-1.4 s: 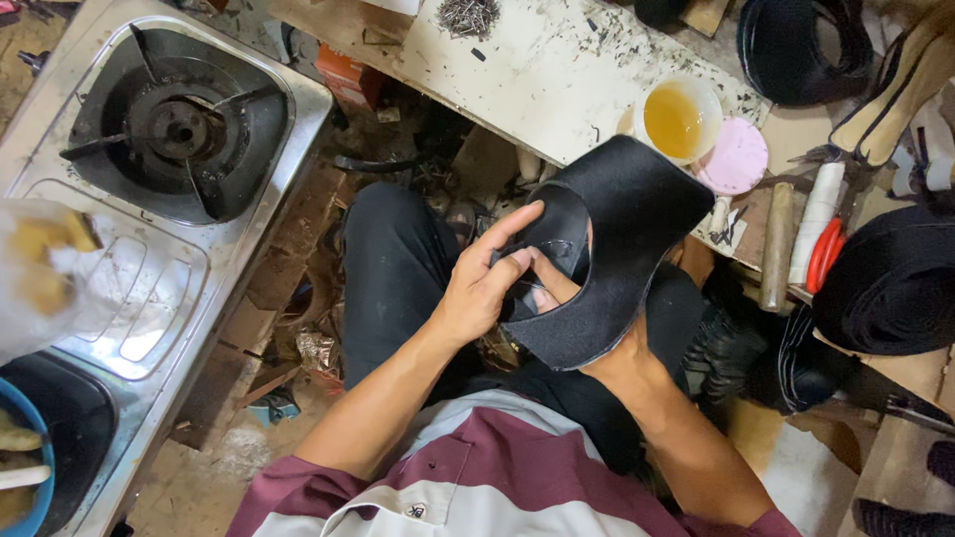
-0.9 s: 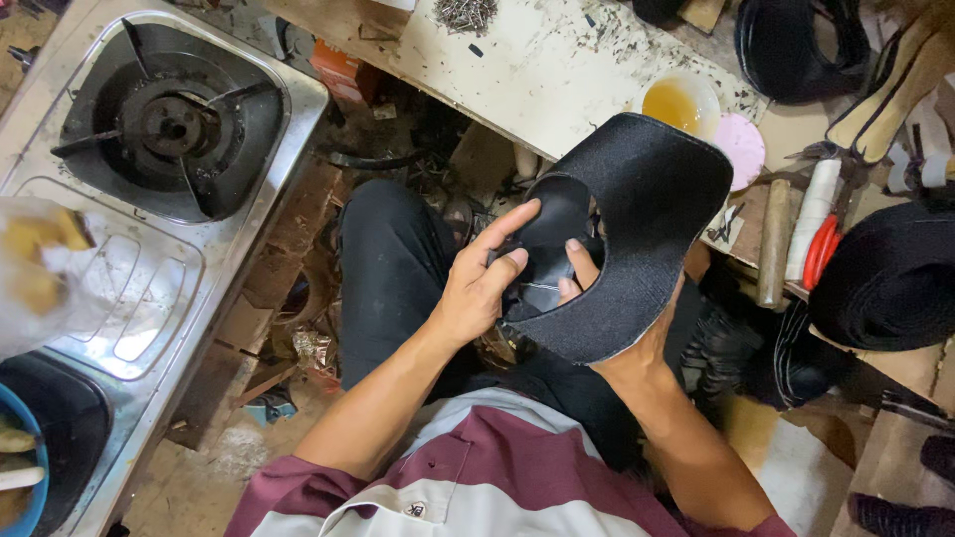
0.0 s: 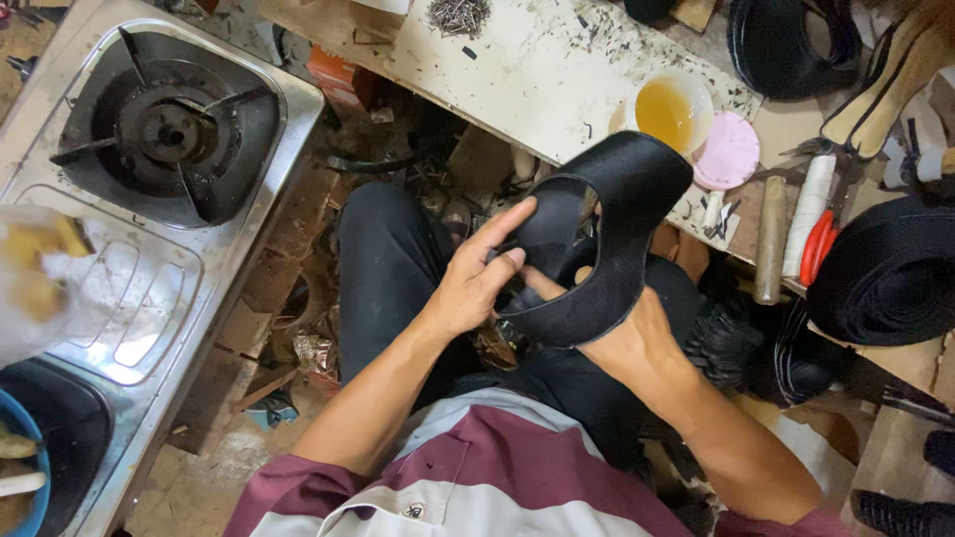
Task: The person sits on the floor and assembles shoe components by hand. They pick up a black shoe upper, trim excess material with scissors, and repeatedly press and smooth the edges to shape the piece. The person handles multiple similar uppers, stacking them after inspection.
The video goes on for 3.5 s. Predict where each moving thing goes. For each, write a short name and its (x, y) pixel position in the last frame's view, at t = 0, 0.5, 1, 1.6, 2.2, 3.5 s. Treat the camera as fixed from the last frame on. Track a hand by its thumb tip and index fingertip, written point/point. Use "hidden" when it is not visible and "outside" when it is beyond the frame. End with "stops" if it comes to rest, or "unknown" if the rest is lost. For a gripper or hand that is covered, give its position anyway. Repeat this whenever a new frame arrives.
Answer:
black shoe upper: (615, 236) (613, 228) (614, 211) (613, 208) (612, 232) (454, 303)
left hand: (517, 256)/(531, 202) (510, 256)/(527, 199) (507, 287)/(517, 198) (517, 249)/(522, 209) (522, 247)/(511, 220) (543, 269)/(528, 271)
right hand: (568, 312)/(531, 276) (569, 308)/(538, 271) (578, 301)/(589, 271) (557, 246)/(578, 190) (559, 236)/(575, 214) (578, 265)/(591, 214)

